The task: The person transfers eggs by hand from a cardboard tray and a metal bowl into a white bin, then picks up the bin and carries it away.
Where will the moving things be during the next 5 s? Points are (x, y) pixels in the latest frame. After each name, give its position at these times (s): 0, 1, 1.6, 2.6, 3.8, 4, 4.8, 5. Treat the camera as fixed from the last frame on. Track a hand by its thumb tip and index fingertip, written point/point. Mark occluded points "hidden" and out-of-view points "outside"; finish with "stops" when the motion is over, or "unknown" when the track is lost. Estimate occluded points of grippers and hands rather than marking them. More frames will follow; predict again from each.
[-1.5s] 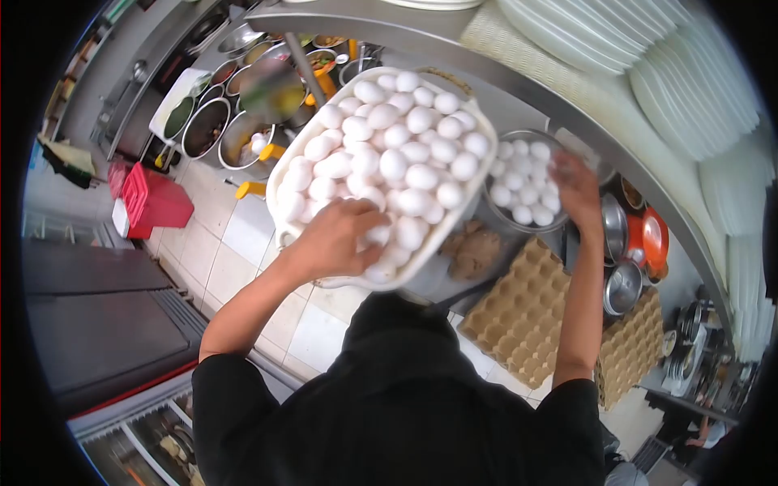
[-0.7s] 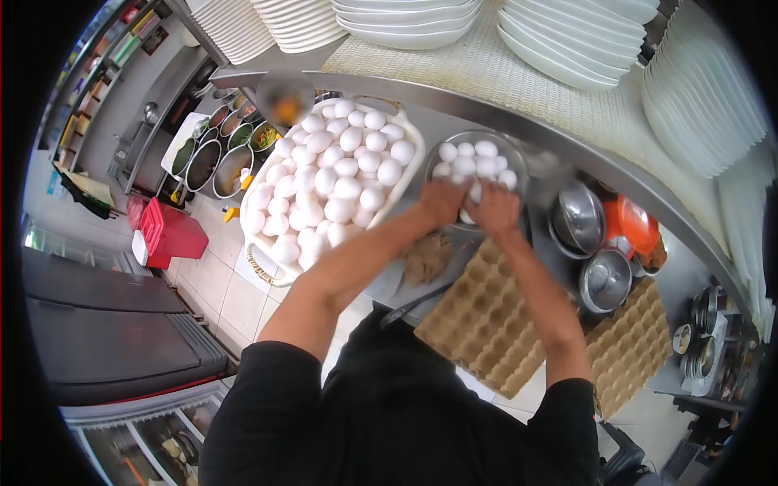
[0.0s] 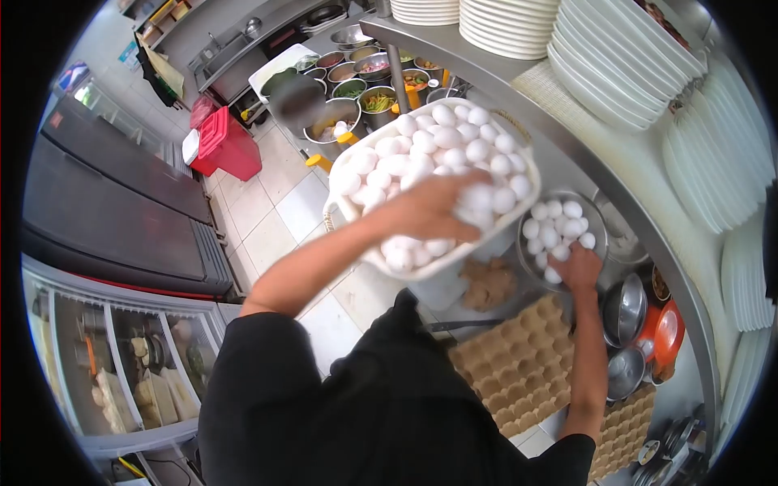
white egg: (477, 200) (348, 125) (405, 109) (472, 133) hidden hidden hidden hidden
left hand: (480, 239)/(488, 184) (358, 132)/(358, 121) (413, 118)/(416, 101) (477, 151)/(487, 124) (545, 233)/(556, 209) (549, 227)/(555, 207) (571, 232)/(564, 219) (526, 176)/(509, 157)
right hand: (551, 257)/(571, 251) (379, 167)/(400, 167) (497, 137)/(494, 133) (544, 239)/(564, 213) (599, 253)/(594, 260) (570, 267)/(578, 271) (551, 285)/(566, 274) (553, 287)/(564, 278)

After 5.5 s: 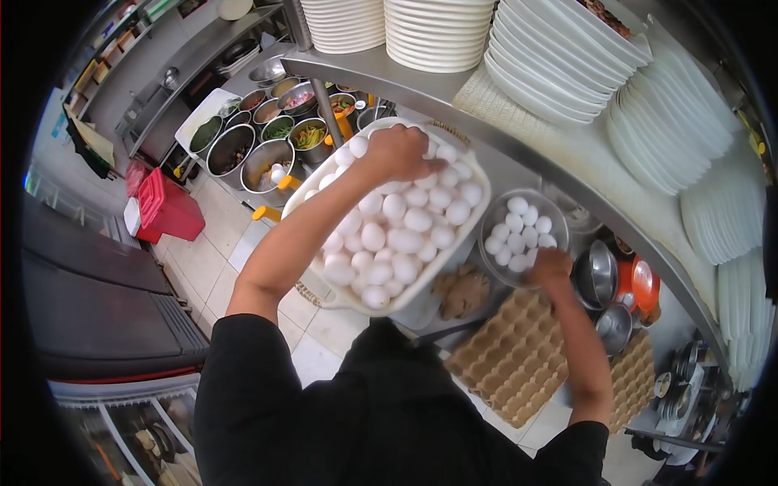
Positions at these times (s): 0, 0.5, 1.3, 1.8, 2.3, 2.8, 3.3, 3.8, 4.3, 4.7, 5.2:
white egg: hidden (550, 270) (396, 210) hidden hidden hidden hidden hidden hidden hidden hidden
white egg: hidden (559, 285) (391, 236) hidden hidden hidden hidden hidden hidden hidden hidden
white egg: hidden hidden (350, 245) (322, 238) (295, 232) (308, 248) hidden hidden hidden hidden hidden
left hand: (431, 165)/(416, 153) (457, 223)/(464, 211) (356, 263)/(356, 230) (339, 231)/(342, 206) (304, 244)/(293, 219) (313, 267)/(300, 246) (461, 250)/(469, 227) (508, 242)/(508, 231) (523, 210)/(519, 206) (528, 218)/(528, 210) (321, 170)/(310, 164)
right hand: (532, 273)/(541, 264) (537, 255)/(538, 263) (381, 212)/(394, 203) (344, 159)/(355, 166) (363, 149)/(352, 148) (495, 198)/(499, 189) (539, 255)/(544, 231) (545, 242)/(552, 222) (555, 247)/(554, 243) (536, 261)/(543, 253) (485, 226)/(495, 208)

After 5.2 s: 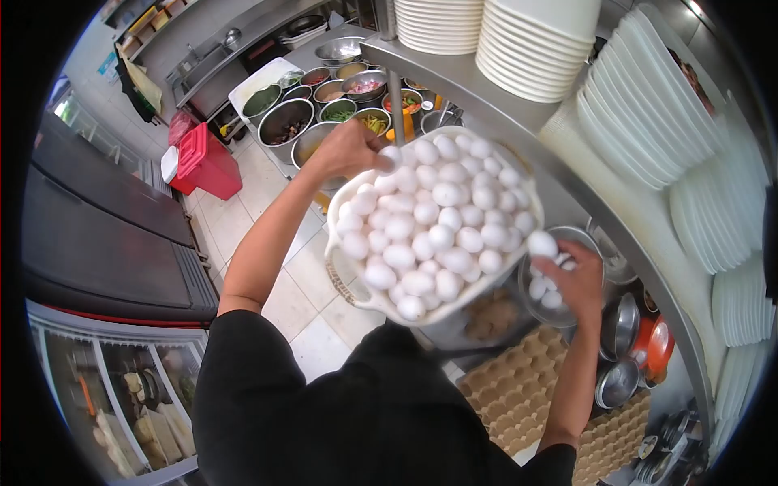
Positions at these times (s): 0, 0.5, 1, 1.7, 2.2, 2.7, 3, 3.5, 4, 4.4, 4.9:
white egg: (542, 245) (415, 179) (412, 184) hidden hidden hidden hidden hidden hidden hidden hidden
white egg: hidden hidden (477, 187) (540, 260) (544, 215) (472, 165) (466, 186) hidden hidden hidden hidden
left hand: (384, 168)/(373, 159) (376, 195)/(366, 183) (388, 159)/(387, 142) (420, 279)/(437, 261) (384, 234)/(386, 223) (333, 225)/(333, 218) (335, 223)/(336, 216) (454, 283)/(459, 269) (549, 280)/(558, 254) (543, 287)/(560, 273) (540, 291)/(557, 274)
right hand: (537, 263)/(548, 246) (413, 191)/(437, 178) (465, 145)/(465, 162) (534, 256)/(550, 246) (530, 213)/(549, 202) (456, 171)/(475, 156) (449, 193)/(466, 178) (531, 230)/(539, 225) (534, 298)/(556, 286) (542, 307)/(557, 299) (544, 309)/(554, 300)

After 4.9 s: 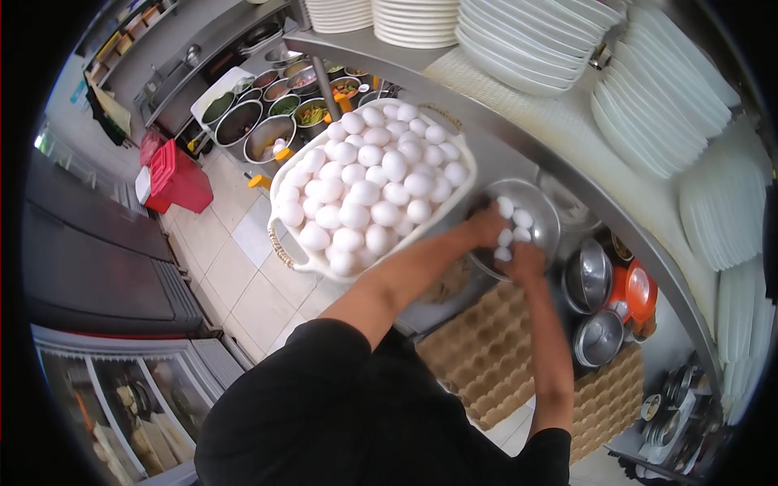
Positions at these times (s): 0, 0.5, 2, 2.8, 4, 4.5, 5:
white egg: hidden (532, 248) (442, 159) hidden hidden hidden hidden
white egg: hidden hidden hidden hidden hidden (455, 135) (395, 107)
left hand: (492, 247)/(509, 228) (510, 254)/(511, 227) (313, 190)/(308, 169) (272, 171)/(274, 162) (499, 227)/(495, 201) (400, 135)/(392, 126) (287, 115)/(288, 126)
right hand: (497, 263)/(509, 254) (525, 257)/(536, 249) (444, 128)/(435, 135) (412, 131)/(411, 120) (499, 249)/(515, 232) (437, 142)/(455, 133) (380, 118)/(402, 103)

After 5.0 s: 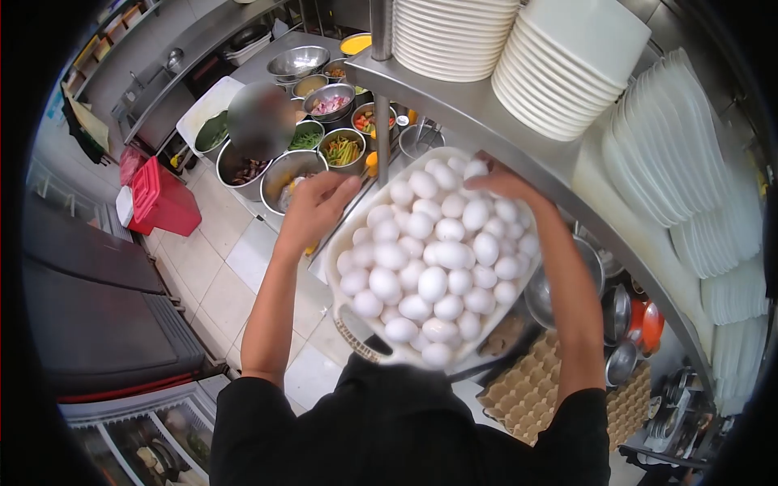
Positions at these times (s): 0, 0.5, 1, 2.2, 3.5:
white plastic bin with handles: (435, 256) (435, 256) (435, 256) (431, 261) (283, 402)
left hand: (356, 182)/(352, 191) (312, 210)/(319, 213) (318, 237)/(319, 234) (344, 316)/(360, 309) (223, 440)/(235, 444)
right hand: (465, 187)/(477, 162) (465, 171)/(477, 146) (399, 242)/(402, 236) (503, 178)/(502, 182) (325, 349)/(330, 354)

